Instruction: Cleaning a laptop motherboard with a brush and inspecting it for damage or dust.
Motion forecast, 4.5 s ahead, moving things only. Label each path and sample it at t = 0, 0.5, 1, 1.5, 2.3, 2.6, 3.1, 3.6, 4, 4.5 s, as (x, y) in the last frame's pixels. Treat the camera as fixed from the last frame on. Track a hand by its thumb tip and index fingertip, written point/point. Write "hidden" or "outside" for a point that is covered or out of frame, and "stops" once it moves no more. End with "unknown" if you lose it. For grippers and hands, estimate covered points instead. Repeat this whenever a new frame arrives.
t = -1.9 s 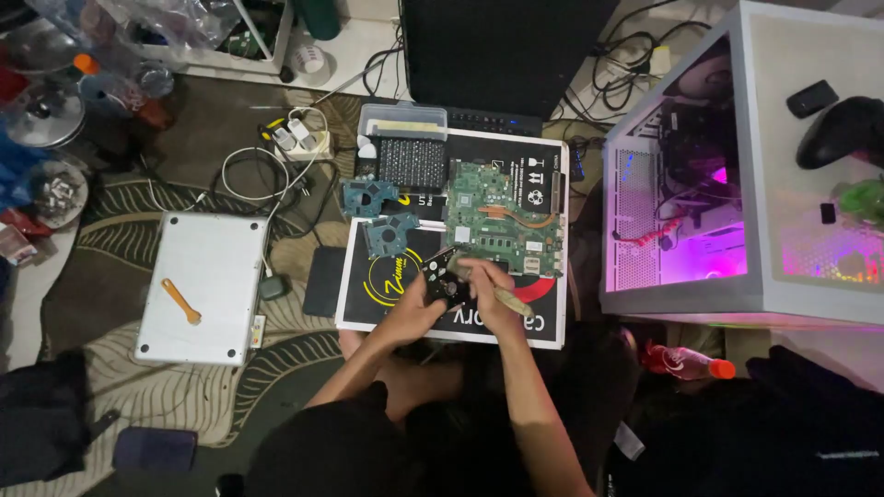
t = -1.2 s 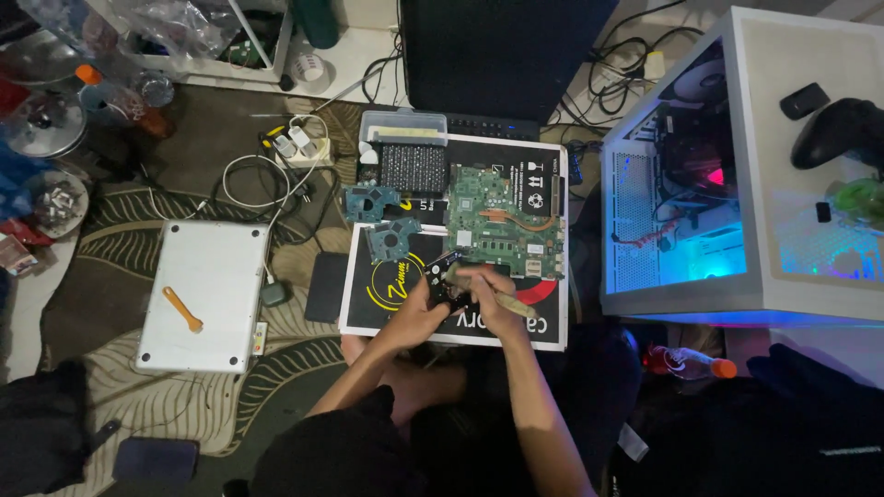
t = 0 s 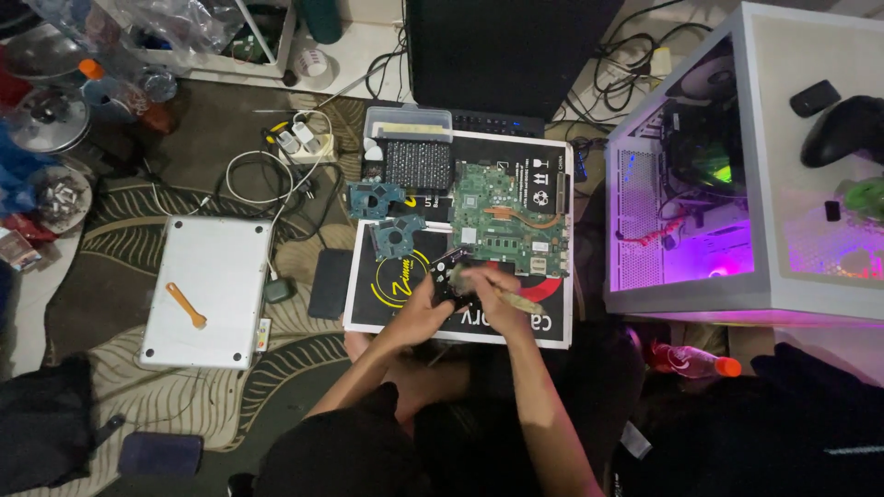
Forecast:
right hand: (472, 274)/(460, 274) (469, 277)/(457, 287) (476, 265)/(465, 274) (484, 258)/(468, 257) (469, 271)/(453, 281) (469, 271)/(454, 279) (463, 277)/(454, 272) (467, 268)/(462, 256) (465, 283)/(455, 268) (477, 287)/(460, 263)

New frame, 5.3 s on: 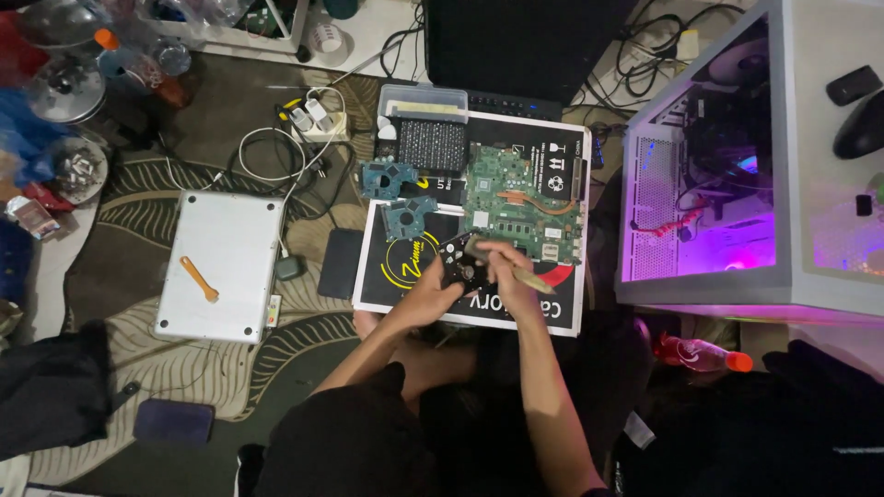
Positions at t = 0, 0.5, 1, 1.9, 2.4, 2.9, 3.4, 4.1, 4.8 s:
right hand: (493, 254)/(476, 246) (488, 249)/(476, 245) (481, 261)/(469, 266) (486, 258)/(471, 263) (499, 247)/(480, 247) (488, 256)/(473, 260) (485, 258)/(472, 261) (494, 255)/(479, 256) (493, 253)/(478, 253)

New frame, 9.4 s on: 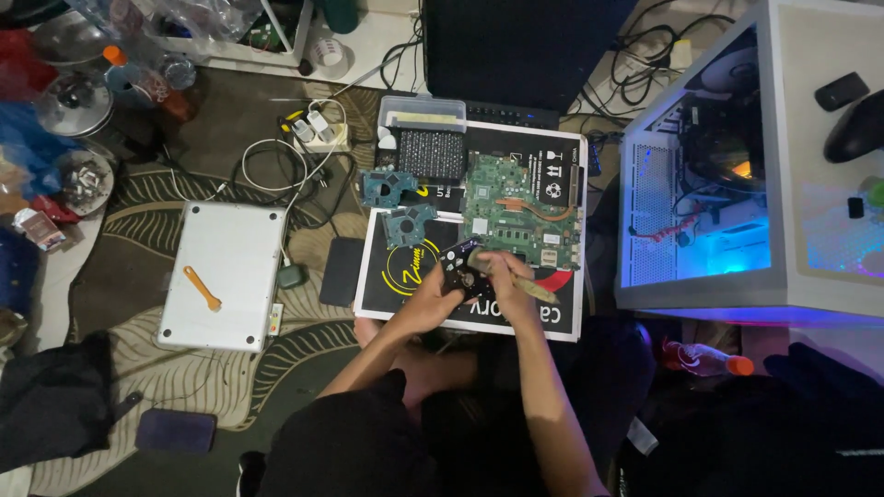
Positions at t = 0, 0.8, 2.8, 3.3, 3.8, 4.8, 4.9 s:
left hand: (460, 300)/(468, 264) (458, 299)/(466, 264) (470, 288)/(473, 270) (470, 290)/(471, 267) (467, 289)/(470, 269) (478, 292)/(475, 254) (481, 289)/(476, 250)

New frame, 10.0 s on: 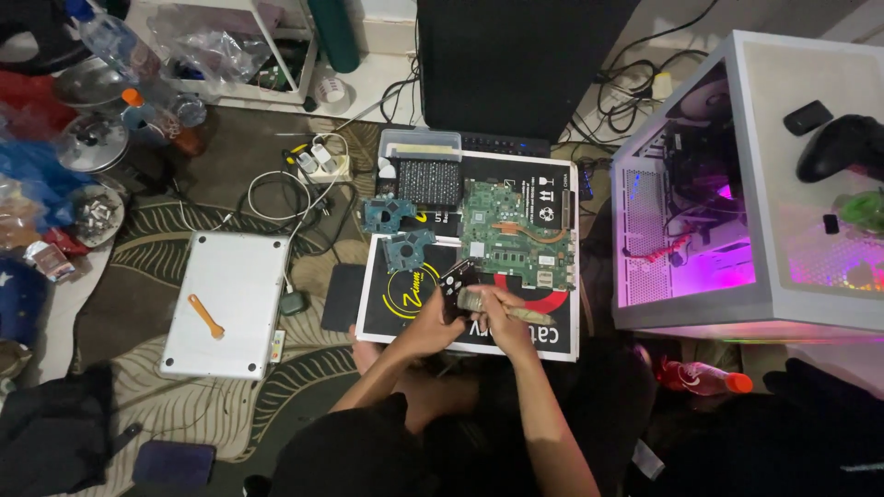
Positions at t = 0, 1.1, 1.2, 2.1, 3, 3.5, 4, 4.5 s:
wooden-handled paintbrush: (506, 309) (508, 305) (504, 311) (501, 311) (508, 303) (491, 304) (487, 311) (480, 309)
right hand: (485, 290)/(471, 285) (491, 286)/(476, 279) (485, 290)/(471, 286) (484, 294)/(469, 287) (482, 293)/(470, 283) (472, 287)/(459, 281) (470, 291)/(455, 283) (465, 289)/(451, 280)

